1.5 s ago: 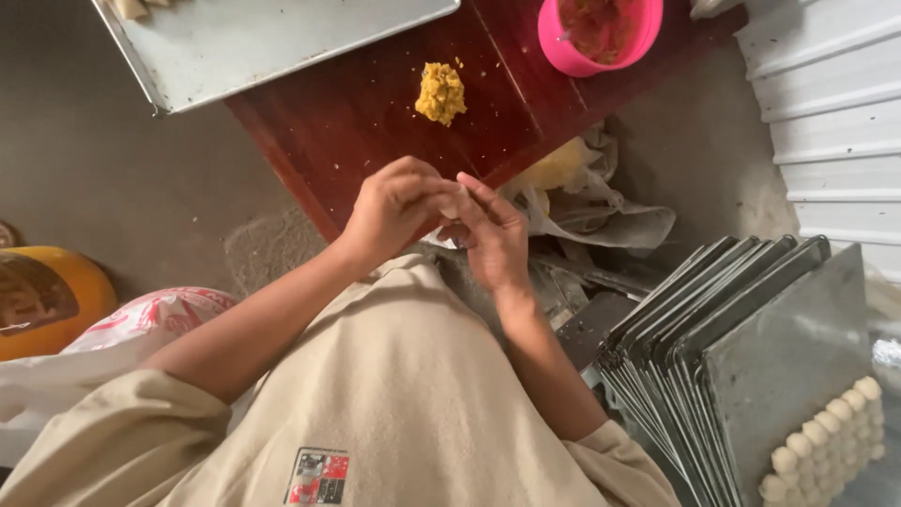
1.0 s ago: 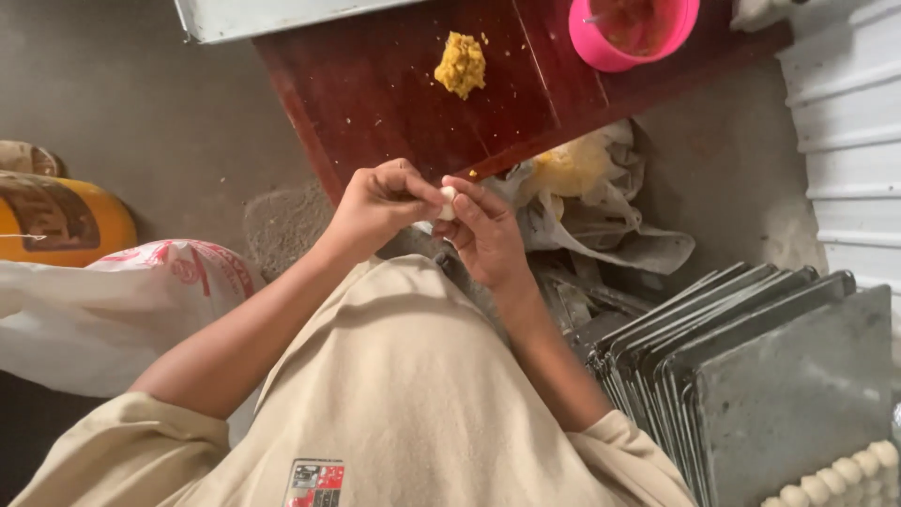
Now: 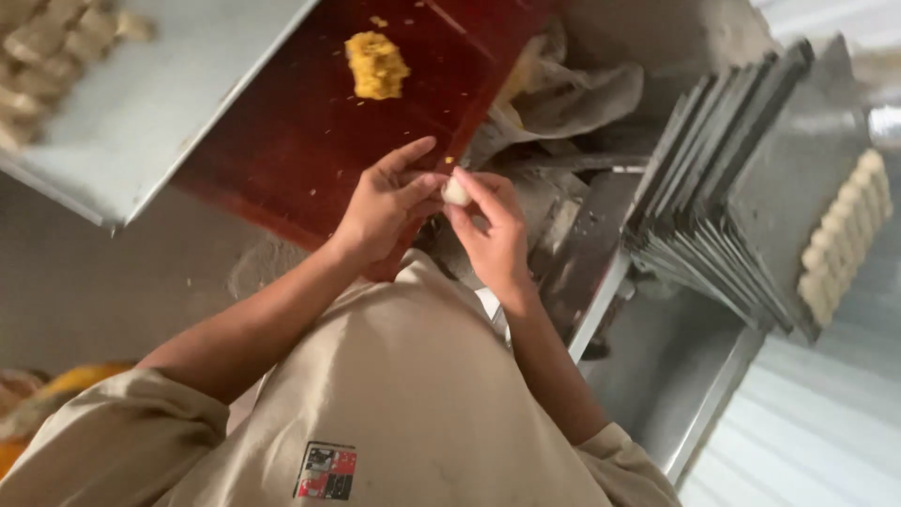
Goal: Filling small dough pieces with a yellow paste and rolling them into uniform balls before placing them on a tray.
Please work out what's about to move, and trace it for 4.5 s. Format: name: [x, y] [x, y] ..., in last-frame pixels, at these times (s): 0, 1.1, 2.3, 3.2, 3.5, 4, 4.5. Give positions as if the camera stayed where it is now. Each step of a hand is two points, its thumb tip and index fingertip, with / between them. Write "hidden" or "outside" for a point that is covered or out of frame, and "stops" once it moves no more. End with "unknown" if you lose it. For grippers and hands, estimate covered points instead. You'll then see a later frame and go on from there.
filled dough ball: [456, 192] [786, 258] [849, 309] hidden hidden hidden hidden
small portion of yellow paste: hidden hidden hidden hidden hidden [362, 83] [391, 111]
left hand: [441, 186]/[439, 145] [530, 236]/[522, 205] [463, 211]/[449, 187] [67, 120]/[44, 93] [81, 54]/[81, 35] [111, 70]/[115, 59] [272, 176]/[271, 157]
right hand: [451, 206]/[458, 170] [745, 244]/[770, 251] [751, 229]/[787, 209] [342, 87]/[347, 73] [341, 88]/[336, 55] [355, 88]/[355, 73] [394, 102]/[383, 91]

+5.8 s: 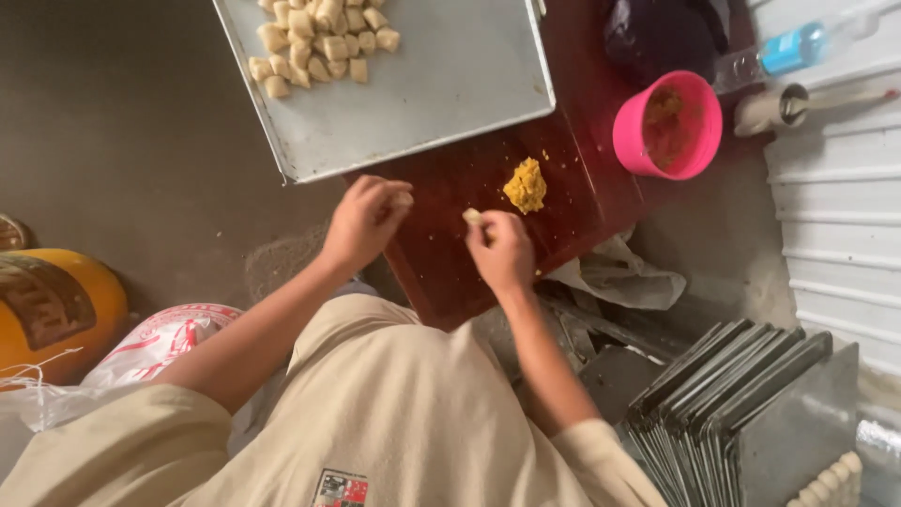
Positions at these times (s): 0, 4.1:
left hand: [404, 206]/[405, 190] [460, 263]/[470, 250]

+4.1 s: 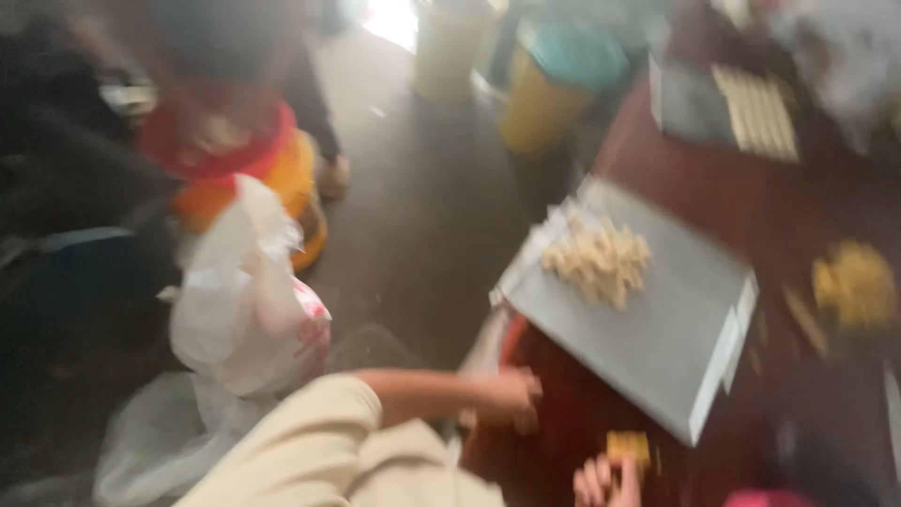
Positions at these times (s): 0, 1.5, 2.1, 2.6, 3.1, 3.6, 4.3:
small dough piece: hidden [522, 386] [552, 384] [617, 457] outside outside [600, 470]
small portion of yellow paste: hidden outside [571, 435] [613, 465] outside hidden hidden
left hand: [524, 424]/[538, 424] [545, 377]/[572, 366] [550, 379]/[550, 373] [607, 456]/[619, 453] outside outside [588, 465]/[599, 466]

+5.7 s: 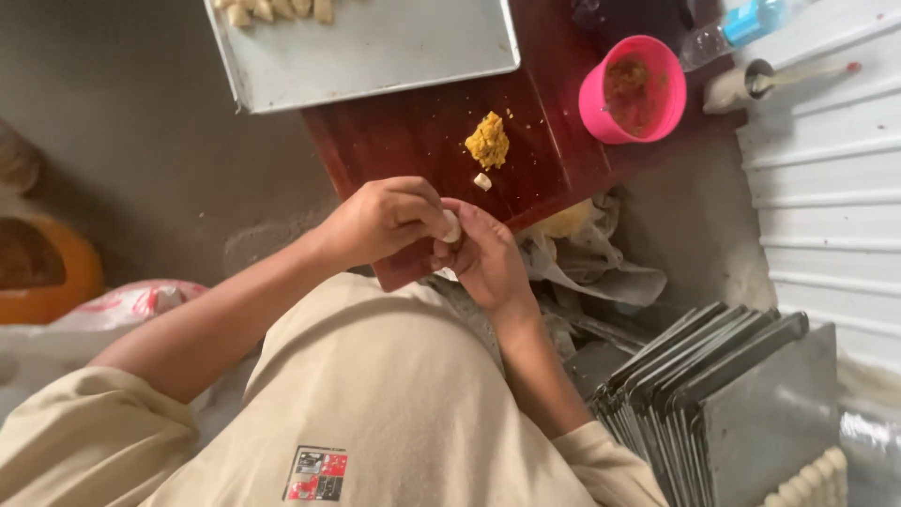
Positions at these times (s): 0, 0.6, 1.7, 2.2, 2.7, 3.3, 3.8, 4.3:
small dough piece: [449, 225] [552, 295] [830, 417] [823, 437] stops
left hand: [437, 234]/[445, 228] [524, 280]/[545, 249] unknown
right hand: [468, 212]/[442, 204] [523, 291]/[554, 274] [794, 397]/[824, 405] [814, 436]/[838, 436] [791, 423]/[807, 423] [669, 290]/[669, 278] [458, 148]/[475, 121] [447, 151]/[459, 128]

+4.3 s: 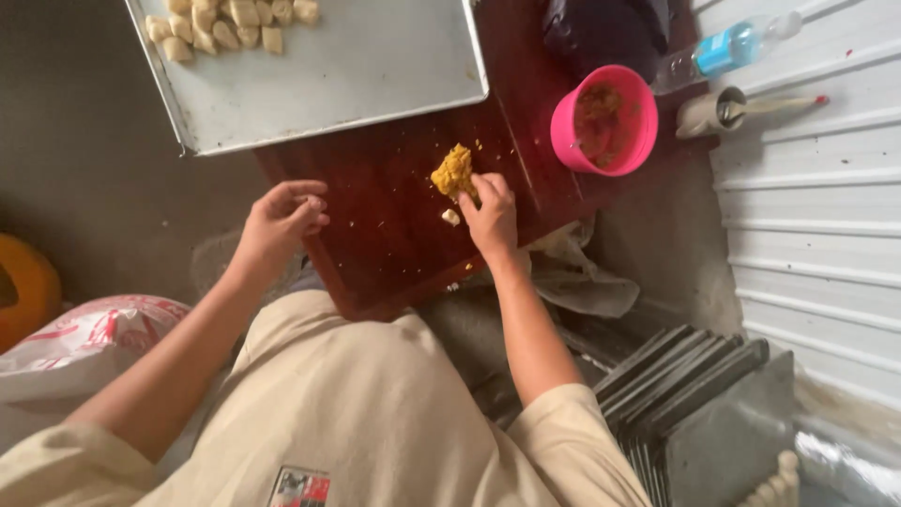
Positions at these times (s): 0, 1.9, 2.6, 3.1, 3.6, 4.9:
small portion of yellow paste: hidden hidden [534, 208] [567, 263] [599, 317] [622, 326]
left hand: [316, 202]/[321, 189] [313, 269]/[314, 258] [454, 225]/[455, 208] [497, 208]/[498, 207] [502, 186]/[514, 177] [514, 208]/[517, 167]
right hand: [460, 194]/[471, 172] [492, 130]/[482, 122] [543, 198]/[535, 201] [504, 219]/[505, 196] [612, 305]/[601, 297] [644, 318]/[630, 312]

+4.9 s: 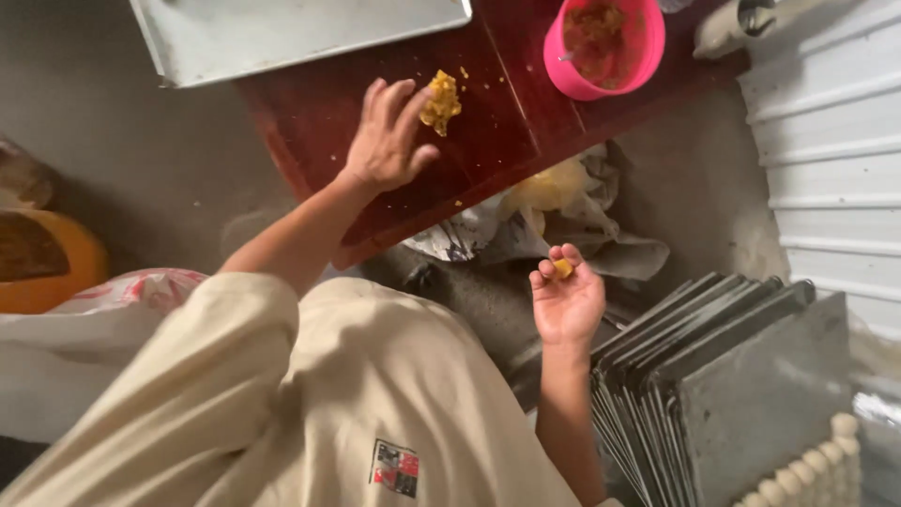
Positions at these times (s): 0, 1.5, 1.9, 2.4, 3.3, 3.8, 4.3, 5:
small dough piece: hidden [330, 160] [308, 102] [318, 124] [397, 203] [356, 176] [360, 184] [393, 216]
small portion of yellow paste: [562, 268] [458, 191] [370, 123] [351, 142] [402, 207] [391, 199] [380, 190] hidden
left hand: [436, 138]/[426, 85] [340, 146]/[340, 147] [316, 99]/[332, 94] [343, 149]/[364, 121] [397, 198]/[397, 187] [363, 201]/[368, 173] [361, 204]/[373, 175] [396, 212]/[393, 205]
right hand: [586, 259]/[569, 252] [471, 194]/[466, 178] [379, 139]/[387, 112] [353, 142]/[371, 110] [413, 205]/[416, 187] [381, 176]/[379, 168] [387, 194]/[391, 172] [406, 223]/[402, 211]

